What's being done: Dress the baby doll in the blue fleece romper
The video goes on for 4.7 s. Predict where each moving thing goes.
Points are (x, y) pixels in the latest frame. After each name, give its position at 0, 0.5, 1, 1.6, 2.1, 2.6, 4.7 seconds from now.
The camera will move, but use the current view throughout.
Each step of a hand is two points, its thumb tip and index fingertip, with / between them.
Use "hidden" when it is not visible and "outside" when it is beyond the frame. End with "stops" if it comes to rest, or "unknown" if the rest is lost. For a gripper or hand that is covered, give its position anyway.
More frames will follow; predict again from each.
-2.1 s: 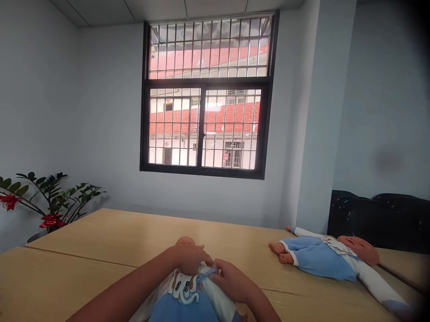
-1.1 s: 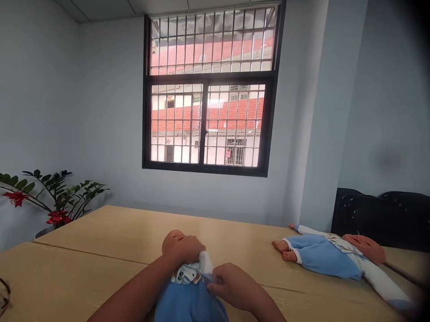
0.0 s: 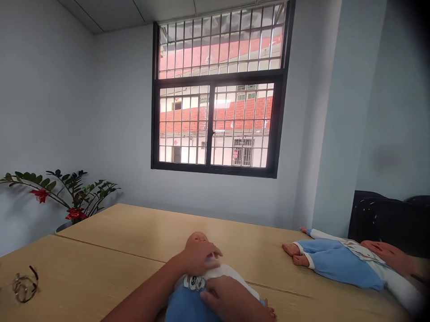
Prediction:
baby doll in white top: (198, 288) (188, 284) (190, 285) (196, 295) (200, 297) hidden (206, 294)
blue fleece romper: (188, 304) (182, 302) (191, 302) (185, 320) (192, 320) (190, 320) hidden
left hand: (219, 266)/(222, 258) (183, 281)/(181, 269) (171, 282)/(173, 277) (165, 301)/(165, 292) (163, 300)/(165, 294) (161, 316)/(160, 315) unknown
right hand: (203, 292)/(207, 302) (186, 260)/(181, 265) (184, 257)/(178, 264) (173, 295)/(171, 287) (191, 267)/(188, 270) unknown

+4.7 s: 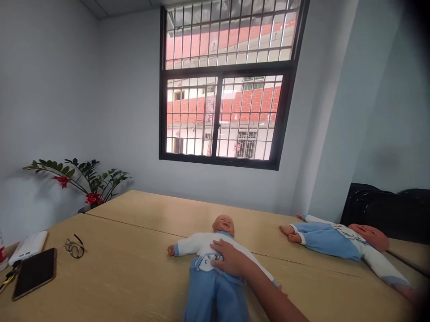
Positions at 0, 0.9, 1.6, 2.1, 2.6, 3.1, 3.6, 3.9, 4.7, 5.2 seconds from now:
blue fleece romper: hidden hidden (175, 297) (202, 223) (219, 212) (221, 302) (219, 303) (214, 306) (214, 305) (220, 308)
right hand: (212, 261)/(211, 244) (213, 246)/(215, 233) (231, 264)/(220, 234) (227, 240)/(225, 222) (258, 217)/(253, 206) (250, 295)/(241, 286) (229, 251)/(226, 251) (218, 258)/(217, 260) (214, 270)/(208, 257) (217, 271)/(212, 270)

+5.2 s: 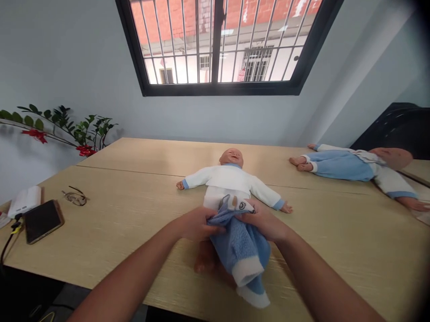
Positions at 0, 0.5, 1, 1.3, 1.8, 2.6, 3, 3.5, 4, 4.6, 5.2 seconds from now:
baby doll in white top: (228, 186) (228, 186) (228, 186) (230, 190) (234, 178) (243, 184) stops
blue fleece romper: (240, 241) (242, 237) (245, 249) (245, 263) (241, 256) (199, 222) (203, 216) (216, 206) (230, 196) (245, 187) (242, 191)
left hand: (224, 231)/(220, 228) (220, 232)/(232, 208) (214, 242)/(220, 232) (218, 258)/(223, 246) (223, 274)/(226, 249) (194, 189)/(188, 183) (196, 194)/(189, 193) (208, 205)/(203, 184) (199, 188)/(186, 181) (195, 193)/(186, 187) (199, 202)/(189, 196)
right hand: (235, 213)/(228, 209) (230, 212)/(224, 205) (239, 193)/(225, 204) (208, 222)/(199, 219) (227, 186)/(222, 174) (230, 200)/(214, 188) (228, 197)/(216, 186) (226, 194)/(221, 181) unknown

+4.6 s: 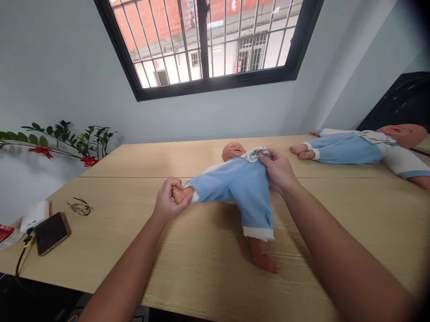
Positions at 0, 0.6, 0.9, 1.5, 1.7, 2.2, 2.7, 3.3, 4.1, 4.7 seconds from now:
baby doll in white top: (239, 179) (241, 181) (241, 181) (242, 182) (242, 182) (240, 181) (247, 180) (245, 180) (250, 181) (250, 181)
blue fleece romper: (241, 183) (236, 189) (238, 189) (241, 196) (240, 198) (240, 211) (243, 216) (245, 212) (241, 218) (239, 215)
left hand: (190, 195)/(180, 189) (193, 204)/(182, 198) (194, 206)/(184, 200) (200, 231)/(189, 207) (206, 240)/(192, 226) (214, 252)/(211, 245) (235, 174)/(240, 175) (237, 180)/(236, 173) (250, 191)/(252, 185) (248, 190)/(251, 182)
right hand: (258, 154)/(257, 152) (217, 191)/(218, 197) (212, 195)/(211, 195) (205, 212)/(208, 218) (213, 199)/(219, 207) (250, 174)/(243, 176) (269, 175)/(258, 179) (267, 178)/(263, 177) (255, 196)/(255, 200) (252, 202)/(251, 204)

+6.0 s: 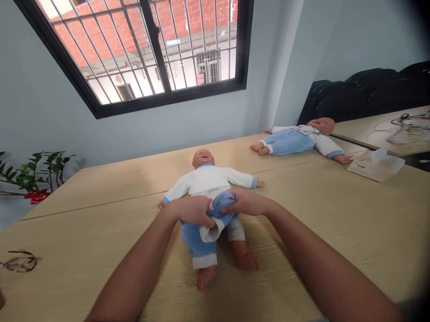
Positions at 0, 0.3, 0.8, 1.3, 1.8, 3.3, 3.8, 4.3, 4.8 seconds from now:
baby doll in white top: (210, 188) (210, 188) (210, 183) (212, 183) (217, 183) (224, 182) (219, 180) (217, 181) (217, 184)
blue fleece romper: (210, 224) (208, 215) (209, 226) (212, 236) (227, 232) (228, 219) (227, 215) (223, 210) (226, 200)
left hand: (213, 225)/(213, 218) (207, 202)/(215, 192) (201, 219)/(217, 219) (211, 228)/(218, 224) (221, 221)/(233, 212) (222, 206)/(223, 214) (219, 206)/(235, 194) (222, 210)/(222, 192) (250, 226)/(258, 213)
right hand: (220, 210)/(216, 207) (232, 199)/(236, 202) (229, 212)/(220, 206) (235, 193)/(223, 192) (229, 192)/(223, 179) (232, 188)/(221, 178) (236, 183)/(218, 184) (238, 184)/(231, 177) (243, 177)/(233, 182)

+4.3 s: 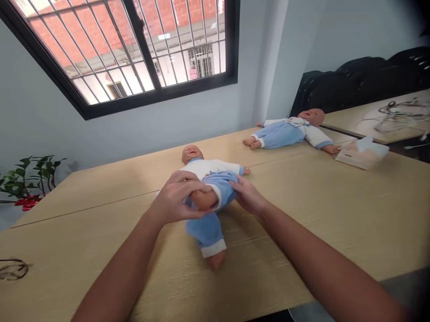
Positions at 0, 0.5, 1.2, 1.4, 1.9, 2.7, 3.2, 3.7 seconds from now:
baby doll in white top: (202, 177) (204, 181) (205, 179) (204, 180) (203, 178) (197, 183) (200, 186) (204, 187)
blue fleece romper: (214, 206) (217, 196) (214, 199) (214, 202) (212, 198) (211, 202) (220, 204) (225, 201)
left hand: (210, 206)/(208, 189) (238, 220)/(245, 207) (194, 173)/(198, 178) (195, 182)/(199, 187) (192, 180)/(197, 177) (183, 177)/(187, 172) (193, 201)/(195, 193) (192, 195)/(189, 191)
right hand: (228, 179)/(221, 172) (233, 172)/(224, 178) (231, 197)/(221, 180) (235, 200)/(221, 180) (230, 194)/(224, 176) (231, 254)/(227, 236) (275, 232)/(275, 232) (289, 246)/(289, 246)

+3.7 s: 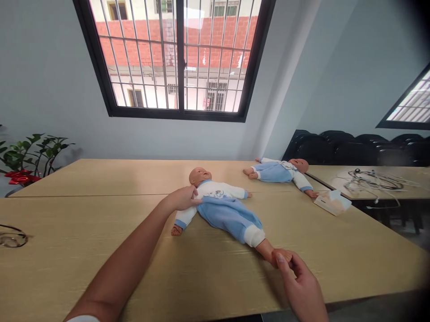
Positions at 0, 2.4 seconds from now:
baby doll in white top: (214, 199) (206, 209)
blue fleece romper: (227, 215) (207, 225)
left hand: (201, 204)/(198, 200) (191, 232)/(188, 215)
right hand: (275, 253)/(274, 257) (230, 262)/(225, 259)

